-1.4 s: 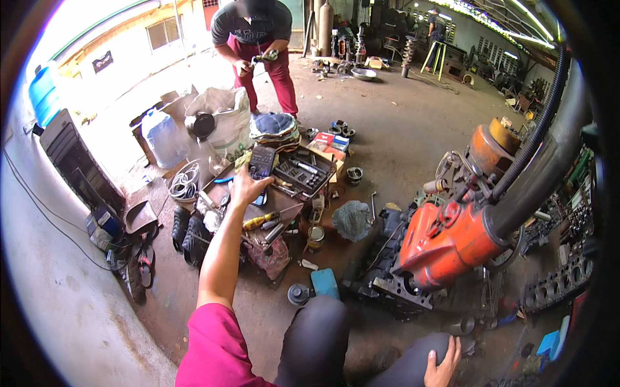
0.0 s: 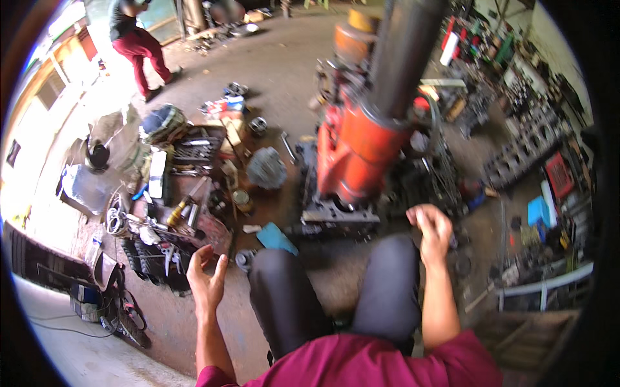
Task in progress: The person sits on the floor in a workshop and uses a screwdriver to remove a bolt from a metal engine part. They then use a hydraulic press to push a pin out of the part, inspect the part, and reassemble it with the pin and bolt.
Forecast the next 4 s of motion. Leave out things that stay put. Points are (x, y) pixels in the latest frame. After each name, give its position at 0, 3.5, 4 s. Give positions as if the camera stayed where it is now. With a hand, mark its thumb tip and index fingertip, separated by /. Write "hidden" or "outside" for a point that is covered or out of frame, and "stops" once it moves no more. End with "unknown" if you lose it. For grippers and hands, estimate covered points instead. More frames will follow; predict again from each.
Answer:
yellow-handled screwdriver: (181, 208) (329, 231) (330, 235)
left hand: (224, 256)/(210, 247) (329, 236)/(317, 244) (330, 242)/(323, 249)
right hand: (420, 213)/(414, 215) (515, 62)/(508, 62) (514, 85)/(509, 84)

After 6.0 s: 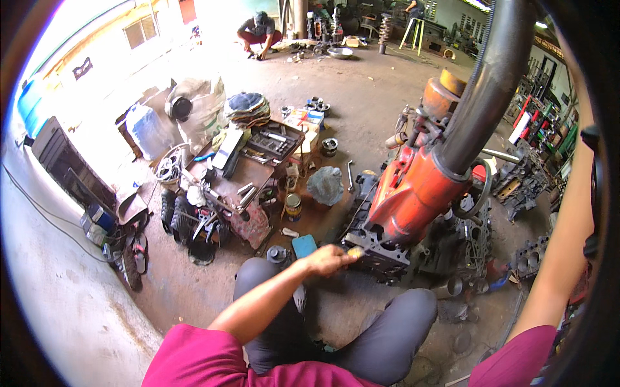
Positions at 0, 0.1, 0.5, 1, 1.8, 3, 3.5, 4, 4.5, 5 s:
yellow-handled screwdriver: (356, 253) (339, 231) (248, 172) stops
short steel cylindrical pin (cutter holder): hidden hidden hidden hidden (401, 255) (416, 232) (359, 184) (298, 162) (282, 156) (347, 196)
left hand: (358, 257)/(341, 267) (336, 241)/(322, 242) (250, 179)/(241, 172) (382, 219)/(377, 205) (391, 263)/(393, 249) (413, 243)/(420, 239) (357, 200)/(364, 194) (291, 162)/(308, 159) (272, 154)/(292, 151) (343, 204)/(345, 192)

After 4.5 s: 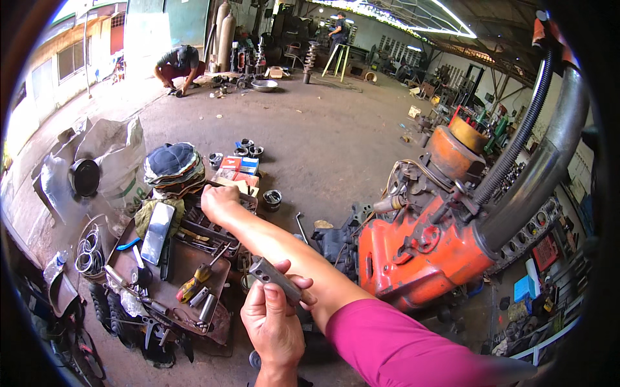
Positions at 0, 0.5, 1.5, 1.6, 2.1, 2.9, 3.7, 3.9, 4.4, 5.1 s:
short steel cylindrical pin (cutter holder): (277, 282) (371, 304) (370, 319) (369, 318) (377, 322) (384, 325) (366, 318) (366, 317) (365, 318) (396, 314)
micrometer with blue frame: hidden (357, 334) (368, 343) (367, 342) (371, 338) (372, 337) (366, 340) (364, 340) (365, 343) (394, 346)
left hand: (264, 288)/(284, 265) (370, 315)/(364, 298) (376, 328)/(365, 321) (372, 327)/(363, 319) (381, 331)/(375, 317) (389, 336)/(382, 321) (373, 327)/(360, 322) (373, 326)/(358, 322) (374, 325)/(357, 322) (393, 316)/(390, 306)
right hand: (209, 197)/(211, 194) (335, 342)/(343, 341) (353, 353)/(358, 351) (353, 351)/(357, 349) (355, 349)/(362, 348) (356, 349)/(362, 347) (351, 349)/(359, 345) (350, 350)/(356, 346) (348, 351)/(356, 349) (409, 334)/(371, 343)

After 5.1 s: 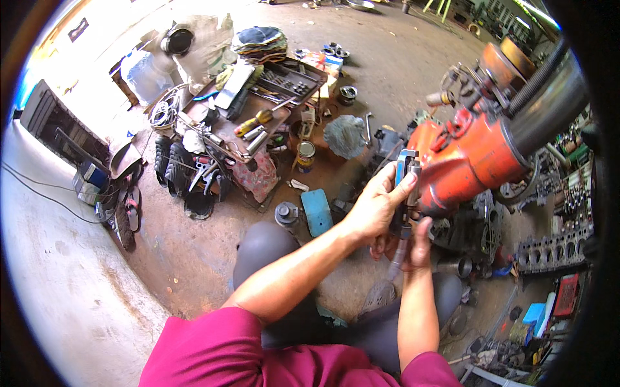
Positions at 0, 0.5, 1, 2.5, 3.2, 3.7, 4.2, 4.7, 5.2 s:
short steel cylindrical pin (cutter holder): (414, 181) (348, 129) (315, 126) (400, 156) (388, 152) (382, 150) (380, 148) stops
micrometer with blue frame: (402, 223) (365, 182) (332, 172) (397, 197) (391, 197) (386, 195) (385, 193) (384, 197) (381, 199)
left hand: (409, 175)/(411, 176) (325, 121)/(352, 108) (288, 118)/(323, 100) (393, 145)/(401, 133) (378, 139)/(397, 134) (371, 137)/(388, 130) (366, 132)/(390, 130) (364, 129)/(396, 126) (358, 126)/(396, 124)
right hand: (421, 218)/(383, 213) (301, 139)/(302, 136) (281, 105)/(284, 106) (402, 231)/(392, 240) (407, 232)/(384, 244) (394, 237)/(383, 246) (400, 235)/(381, 249) (398, 239)/(374, 251) (395, 242)/(366, 254)

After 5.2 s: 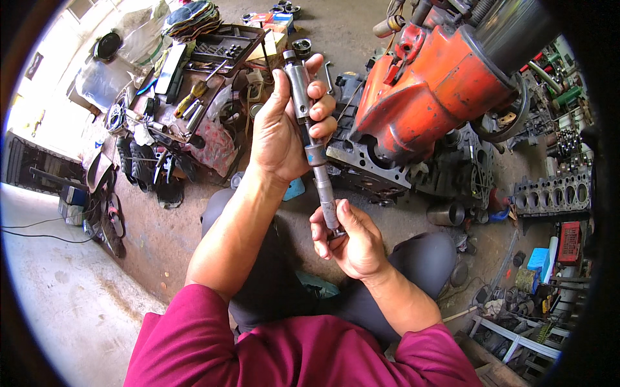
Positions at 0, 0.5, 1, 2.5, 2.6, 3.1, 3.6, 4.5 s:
short steel cylindrical pin (cutter holder): (298, 89) (298, 89) (297, 90) (296, 101) (295, 100) (329, 102) (353, 143) (349, 150)
micrometer with blue frame: (315, 151) (314, 152) (315, 153) (311, 156) (310, 155) (322, 153) (330, 163) (332, 178)
small hex key: (336, 235) (335, 237) hidden (342, 190) (342, 190) (374, 185) (357, 186) (345, 185)
right hand: (348, 201)/(315, 219) (349, 202)/(317, 223) (347, 206)/(319, 212) (323, 215)/(319, 209) (322, 215)/(318, 208) (373, 188)/(364, 179) (362, 194)/(351, 190) (348, 195)/(343, 186)

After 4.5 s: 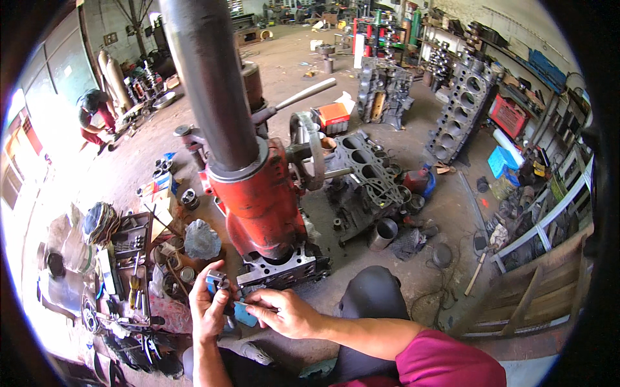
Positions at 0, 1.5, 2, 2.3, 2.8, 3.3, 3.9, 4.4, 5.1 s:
short steel cylindrical pin (cutter holder): (224, 284) (240, 270) (245, 271) (245, 270) (244, 271) (244, 271) (235, 267) (183, 269) (179, 271)
micrometer with blue frame: (226, 308) (247, 290) (248, 290) (248, 289) (250, 292) (250, 291) (248, 292) (216, 301) (213, 302)
small hex key: (244, 304) (273, 287) (263, 270) (272, 284) (276, 286) (276, 285) (264, 298) (254, 309) (245, 311)
left hand: (227, 292)/(218, 262) (240, 273)/(225, 259) (245, 275)/(228, 260) (244, 274)/(227, 260) (245, 274)/(228, 260) (245, 274)/(229, 260) (232, 269)/(223, 254) (158, 270)/(179, 244) (154, 271)/(174, 245)
right hand: (249, 309)/(245, 304) (258, 292)/(260, 288) (259, 292)/(262, 287) (258, 292)/(263, 288) (260, 293)/(263, 289) (260, 293)/(264, 290) (256, 293)/(261, 286) (251, 338)/(261, 329) (249, 332)/(255, 329)

